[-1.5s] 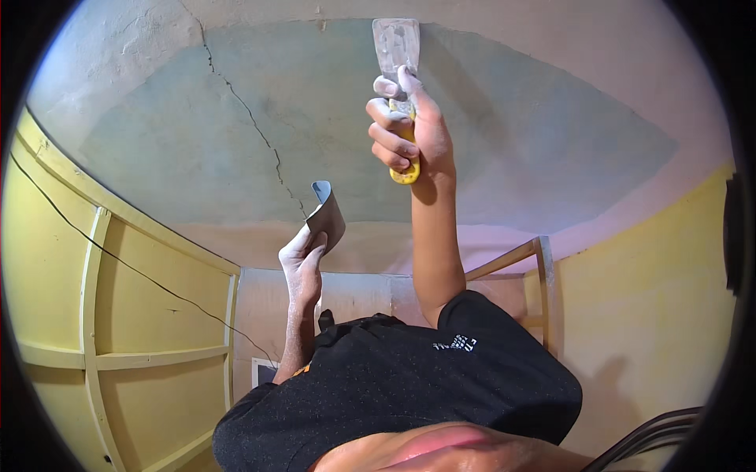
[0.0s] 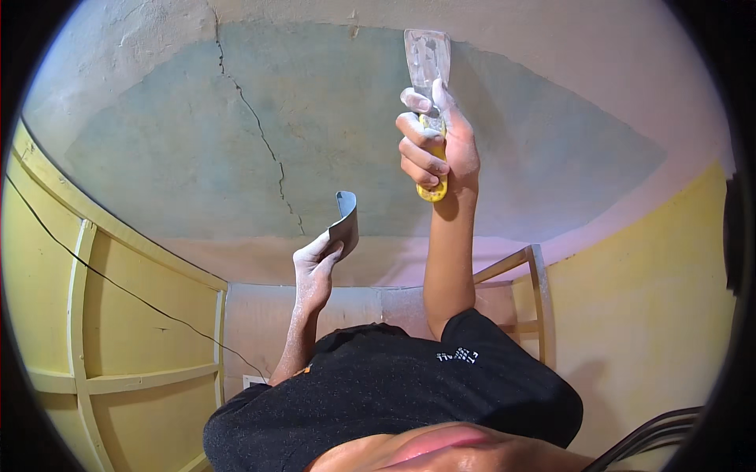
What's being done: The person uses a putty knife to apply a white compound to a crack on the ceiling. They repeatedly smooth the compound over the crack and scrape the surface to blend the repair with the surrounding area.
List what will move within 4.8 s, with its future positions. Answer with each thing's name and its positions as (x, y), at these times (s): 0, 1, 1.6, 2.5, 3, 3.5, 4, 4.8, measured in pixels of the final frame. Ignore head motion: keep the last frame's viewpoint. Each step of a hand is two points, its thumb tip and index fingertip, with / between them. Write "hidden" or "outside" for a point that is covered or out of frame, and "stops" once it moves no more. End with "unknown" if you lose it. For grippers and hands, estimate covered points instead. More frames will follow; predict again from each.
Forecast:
yellow-handled putty knife: (430, 111) (421, 120) (423, 112) (421, 122) (419, 118) (424, 116) (433, 112) (401, 226)
folded gray sandpaper sheet: (344, 225) (319, 226) (302, 231) (298, 234) (297, 241) (293, 249) (287, 252) (297, 226)
left hand: (340, 247)/(340, 226) (316, 243)/(314, 221) (300, 247)/(297, 226) (295, 250)/(290, 227) (294, 259)/(288, 234) (291, 266)/(283, 241) (284, 271)/(276, 245) (296, 264)/(296, 235)
right hand: (443, 85)/(429, 109) (433, 92)/(419, 117) (434, 85)/(418, 110) (430, 92)/(416, 118) (430, 84)/(412, 115) (435, 82)/(417, 110) (444, 79)/(425, 105) (407, 199)/(393, 223)

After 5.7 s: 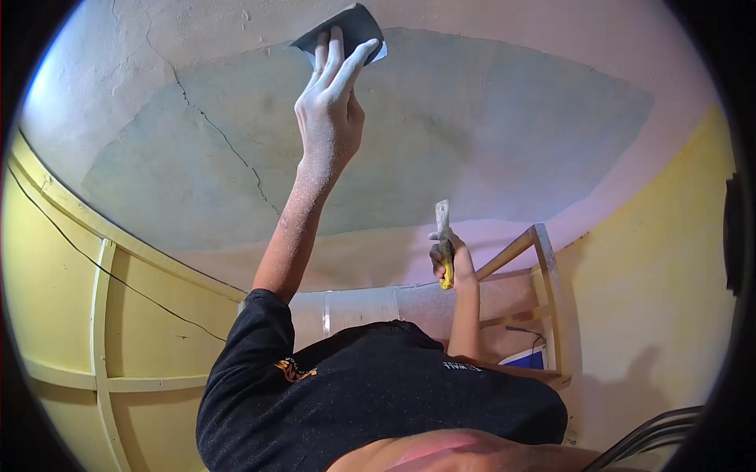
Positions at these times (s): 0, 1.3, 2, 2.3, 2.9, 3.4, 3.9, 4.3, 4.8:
yellow-handled putty knife: (444, 243) (390, 103) (379, 90) (384, 94) (373, 88) (370, 89) (361, 89) (372, 81) (375, 82)
folded gray sandpaper sheet: (343, 37) (306, 222) (312, 217) (314, 211) (317, 207) (308, 207) (309, 210) (301, 215) (299, 219)
left hand: (340, 73)/(371, 42) (299, 247)/(302, 225) (304, 236)/(308, 219) (305, 231)/(310, 214) (308, 227)/(313, 210) (300, 228)/(303, 210) (301, 231)/(303, 213) (293, 237)/(296, 220) (290, 243)/(291, 224)
right hand: (451, 228)/(432, 238) (382, 118)/(393, 80) (370, 106)/(384, 72) (373, 108)/(388, 77) (367, 104)/(369, 65) (361, 103)/(369, 69) (352, 103)/(362, 69) (359, 97)/(372, 68) (363, 97)/(378, 69)

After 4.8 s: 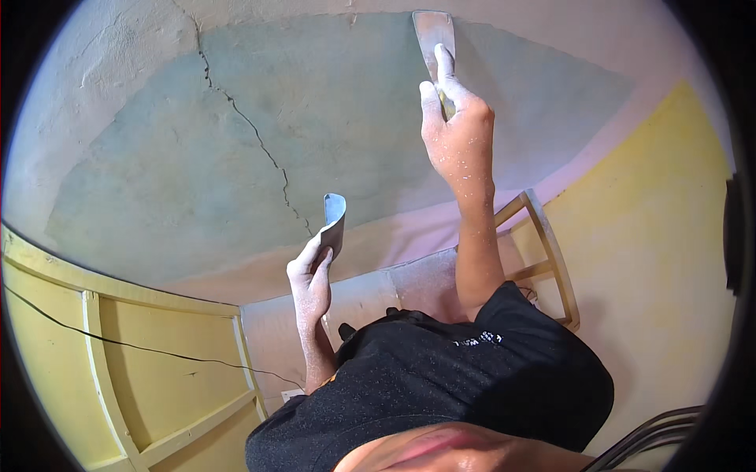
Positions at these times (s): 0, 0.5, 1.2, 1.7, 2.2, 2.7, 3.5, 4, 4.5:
yellow-handled putty knife: (441, 74) (448, 72) (466, 77) (475, 81) (418, 109) (430, 92) (431, 73) (425, 66) (421, 75)
folded gray sandpaper sheet: (333, 224) (321, 227) (323, 228) (327, 225) (332, 222) (299, 243) stops
left hand: (329, 252)/(325, 232) (319, 255)/(314, 233) (323, 255)/(317, 234) (325, 253)/(320, 232) (329, 253)/(326, 233) (300, 269)/(293, 248) (296, 264)/(291, 244) (302, 264)/(298, 243) (296, 264)/(291, 244)
right hand: (432, 89)/(440, 61) (439, 86)/(443, 74) (457, 91)/(464, 69) (464, 96)/(470, 79) (414, 124)/(418, 93) (419, 107)/(432, 61) (422, 87)/(433, 51) (417, 89)/(426, 51) (406, 94)/(417, 64)

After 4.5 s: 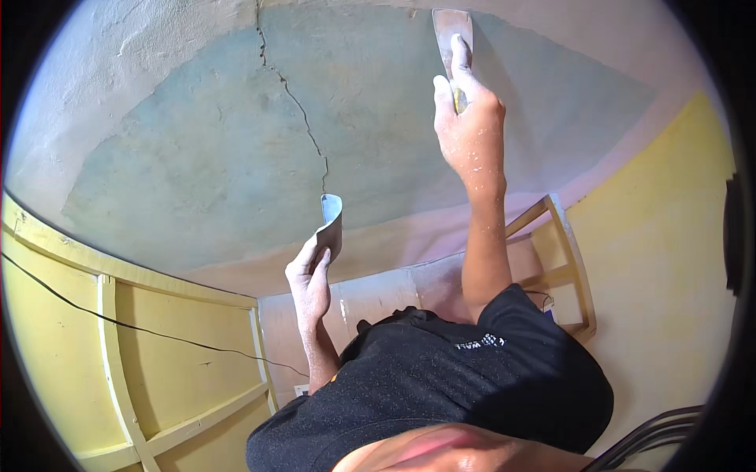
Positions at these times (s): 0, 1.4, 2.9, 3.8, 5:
yellow-handled putty knife: (456, 70) (449, 64) (481, 60) (447, 237) (493, 229)
folded gray sandpaper sheet: (331, 225) (336, 223) (337, 221) (371, 16) (467, 50)
left hand: (326, 251)/(322, 231) (330, 254)/(324, 231) (332, 253)/(328, 228) (365, 69)/(404, 23) (467, 84)/(490, 64)
right hand: (442, 86)/(452, 59) (440, 75)/(450, 40) (464, 73)/(476, 47) (446, 255)/(442, 233) (493, 243)/(488, 226)

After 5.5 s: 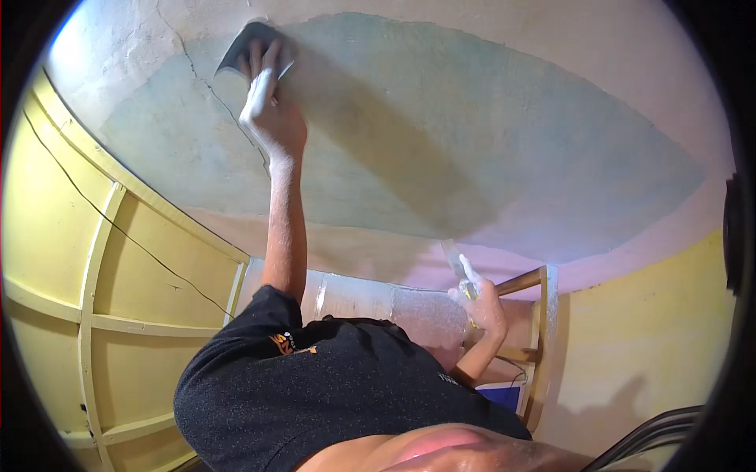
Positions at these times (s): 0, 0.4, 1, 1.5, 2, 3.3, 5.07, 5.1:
yellow-handled putty knife: (464, 281) (466, 242) (346, 106) (328, 105) (313, 110) (344, 253) (269, 119) (269, 116)
folded gray sandpaper sheet: (256, 55) (270, 169) (276, 226) (240, 220) (248, 223) (214, 184) (281, 221) (280, 221)
left hand: (276, 82)/(277, 46) (275, 194)/(275, 172) (274, 252)/(274, 232) (242, 242)/(243, 224) (247, 247)/(250, 229) (209, 217)/(207, 183) (273, 251)/(283, 228) (273, 250)/(283, 227)
right hand: (453, 292)/(465, 258) (466, 241)/(458, 220) (358, 99)/(324, 108) (338, 96)/(319, 113) (329, 86)/(307, 117) (340, 244)/(338, 261) (270, 110)/(266, 144) (271, 108)/(266, 144)

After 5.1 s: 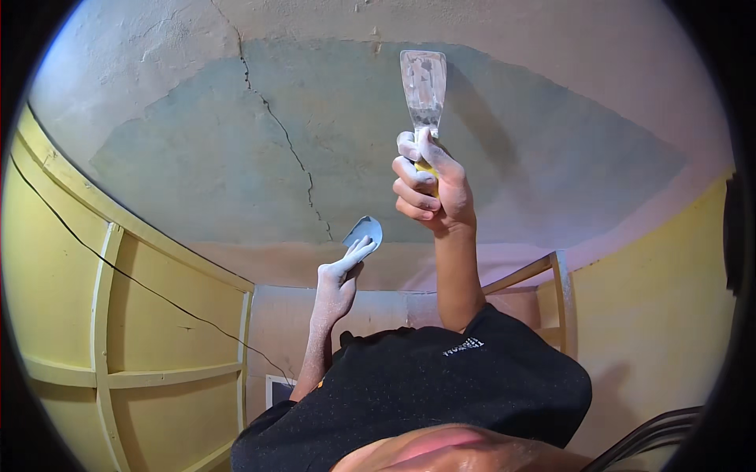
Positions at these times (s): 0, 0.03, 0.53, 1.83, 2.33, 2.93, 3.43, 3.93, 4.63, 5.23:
yellow-handled putty knife: (425, 133) (427, 131) (428, 135) (446, 227) (446, 225) (457, 206) (532, 179) (538, 97) (560, 90) (561, 93)
folded gray sandpaper sheet: (363, 237) (363, 237) (353, 237) (308, 89) (236, 115) (203, 149) (270, 192) (306, 198) (333, 190) (354, 189)
left hand: (355, 269)/(369, 244) (356, 268)/(370, 243) (347, 266)/(356, 242) (299, 123)/(328, 91) (248, 142)/(253, 114) (219, 162)/(211, 145) (271, 220)/(264, 198) (305, 224)/(307, 212) (328, 218)/(331, 201) (345, 215)/(351, 202)
right hand: (429, 125)/(419, 158) (431, 124)/(420, 158) (436, 128)/(422, 158) (454, 226)/(433, 239) (443, 237)/(441, 209) (450, 212)/(464, 182) (519, 189)/(541, 163) (525, 111)/(551, 76) (552, 104)/(574, 71) (552, 106)/(573, 75)

